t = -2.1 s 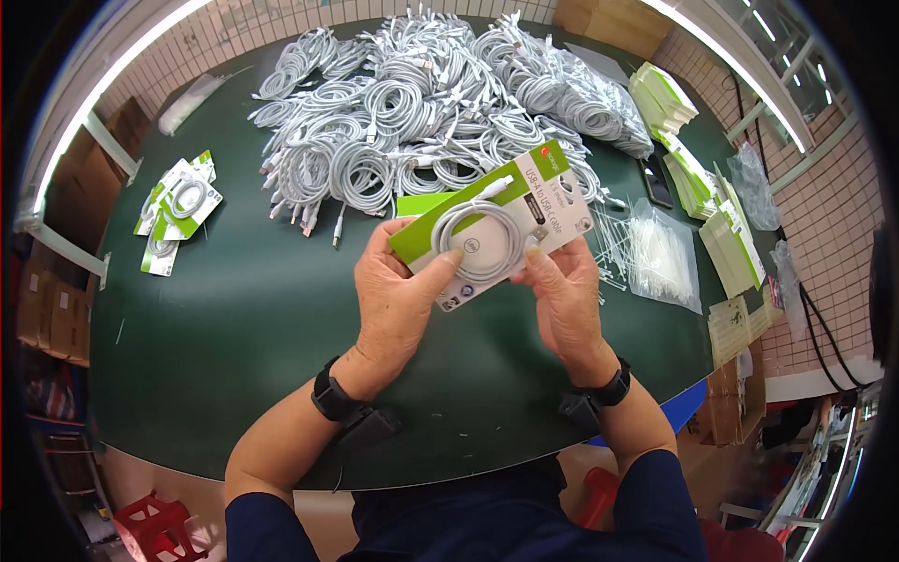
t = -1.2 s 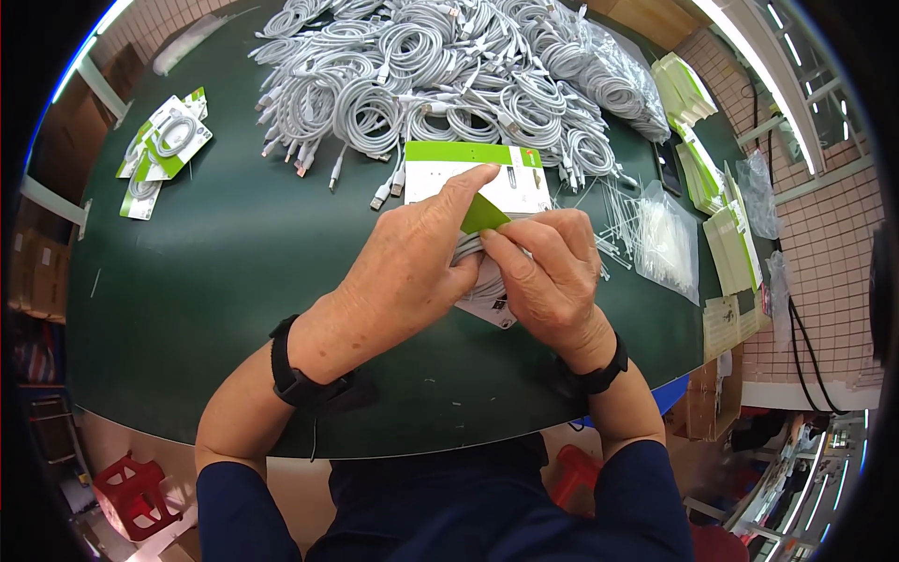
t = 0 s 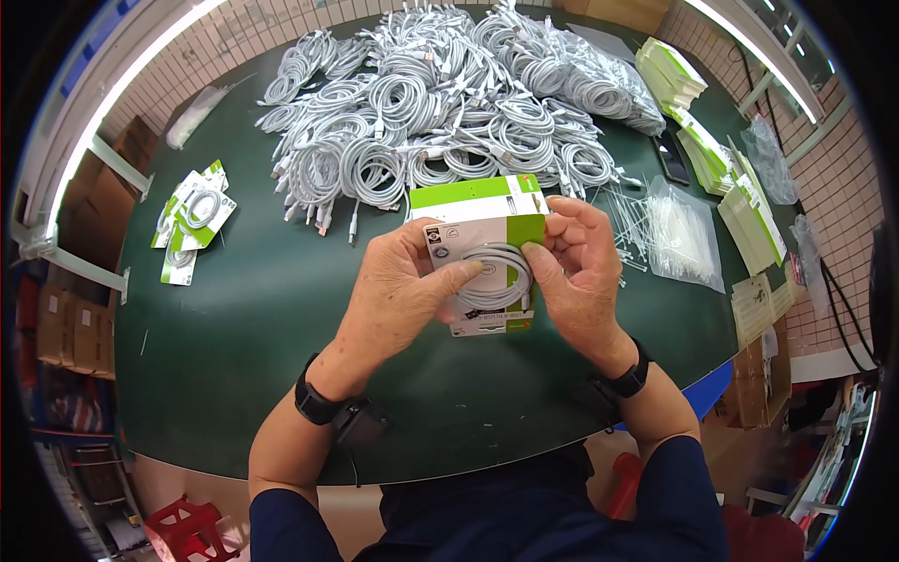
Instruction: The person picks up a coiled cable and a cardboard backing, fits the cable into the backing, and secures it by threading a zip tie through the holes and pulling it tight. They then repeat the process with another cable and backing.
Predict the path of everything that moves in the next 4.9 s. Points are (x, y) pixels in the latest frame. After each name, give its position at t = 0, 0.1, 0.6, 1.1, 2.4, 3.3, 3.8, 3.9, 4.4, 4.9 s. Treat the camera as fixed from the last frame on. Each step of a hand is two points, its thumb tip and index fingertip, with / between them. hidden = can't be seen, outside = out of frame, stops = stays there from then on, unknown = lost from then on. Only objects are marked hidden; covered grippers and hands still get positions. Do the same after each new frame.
green and white cardboard backing: (487, 273) (489, 275) (493, 276) (489, 286) (475, 251) (470, 254) (450, 237) (448, 236) (455, 240) (453, 244)
white zip tie: hidden hidden hidden hidden (567, 236) (577, 240) (550, 246) (558, 258) (567, 307) (552, 301)
left hand: (478, 274)/(469, 233) (480, 271)/(473, 237) (484, 270)/(465, 245) (481, 273)/(476, 243) (468, 261)/(468, 236) (475, 293)/(470, 243) (462, 274)/(459, 232) (462, 274)/(459, 234) (475, 287)/(464, 265) (476, 290)/(464, 269)
right hand: (526, 251)/(535, 213) (520, 260)/(533, 223) (506, 274)/(514, 250) (498, 274)/(496, 256) (569, 245)/(571, 233) (573, 207)/(572, 200) (543, 233)/(533, 222) (545, 246)/(539, 232) (530, 306)/(538, 291) (522, 307)/(527, 291)

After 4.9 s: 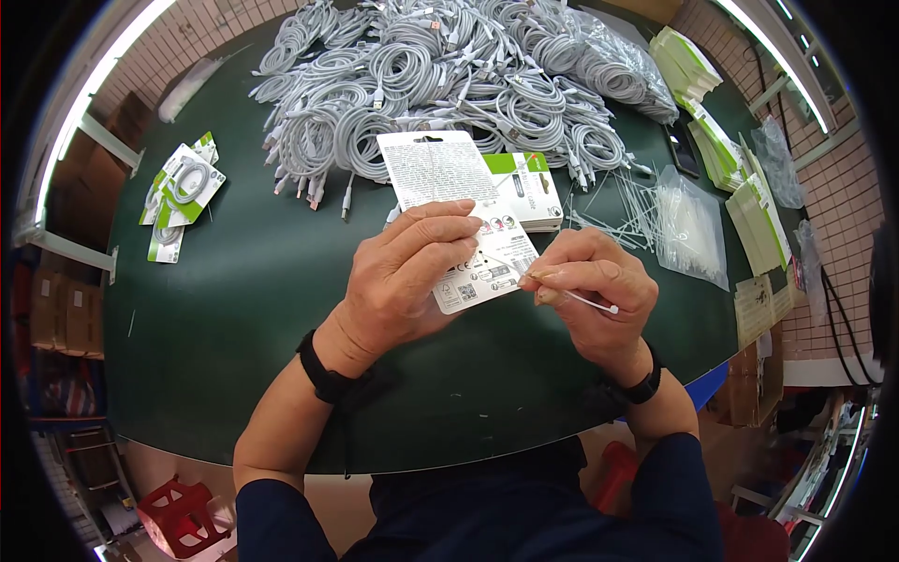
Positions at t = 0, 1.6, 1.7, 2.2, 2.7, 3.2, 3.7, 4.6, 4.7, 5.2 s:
green and white cardboard backing: (457, 222) (490, 279) (489, 280) (501, 288) (495, 262) (492, 256) (494, 262) (507, 287) (507, 288) (503, 282)
coiled white cable: hidden (496, 279) (495, 280) (504, 288) (506, 265) (502, 260) (505, 268) (511, 288) (513, 291) (510, 284)
white zip tie: (562, 289) hidden hidden (512, 277) (516, 281) (513, 286) (509, 296) (540, 285) (554, 256) (530, 262)
left hand: (479, 272)/(468, 250) (464, 223)/(488, 220) (459, 219)/(486, 217) (494, 253)/(505, 234) (488, 259)/(492, 215) (480, 260)/(483, 207) (482, 263)/(487, 215) (496, 279)/(498, 232) (499, 280)/(503, 237) (496, 272)/(501, 231)
right hand: (529, 294)/(536, 278) (555, 260)/(569, 235) (543, 267)/(555, 250) (520, 269)/(518, 271) (519, 294)/(535, 303) (515, 341)/(542, 342) (502, 352)/(533, 352) (518, 294)/(543, 282) (535, 271)/(560, 260) (539, 259)/(540, 247)

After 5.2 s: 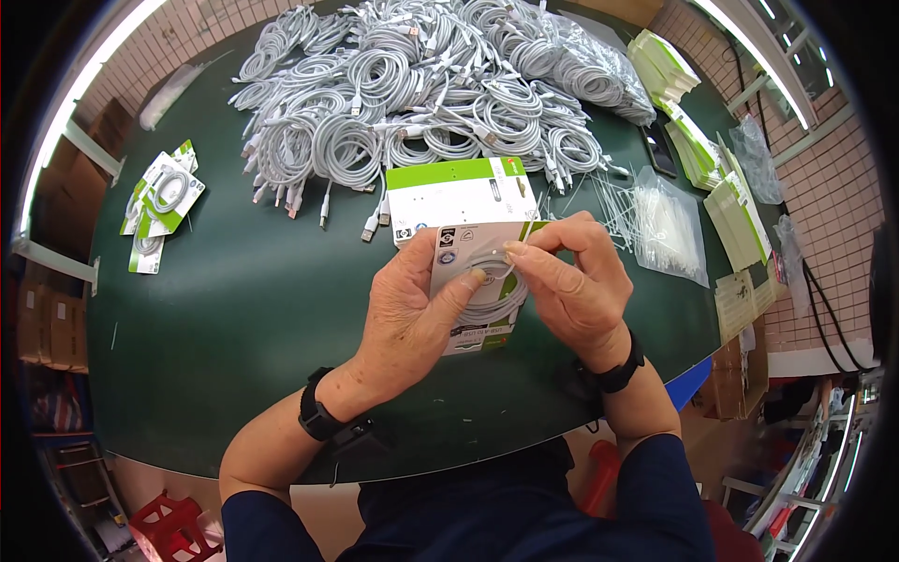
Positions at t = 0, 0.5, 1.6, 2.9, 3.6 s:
green and white cardboard backing: (482, 287) (483, 286) (487, 284) (477, 294) (498, 309)
coiled white cable: (489, 288) (489, 288) (491, 289) (482, 304) (501, 317)
white zip tie: (508, 266) (503, 273) (516, 278) (492, 281) (540, 267)
left hand: (475, 277)/(479, 236) (473, 279)/(475, 233) (479, 280)/(480, 238) (476, 286)/(476, 247) (486, 300)/(490, 265)
right hand: (517, 262)/(518, 250) (512, 302)/(511, 292) (521, 267)/(533, 269) (500, 277)/(502, 271) (542, 222)/(537, 215)

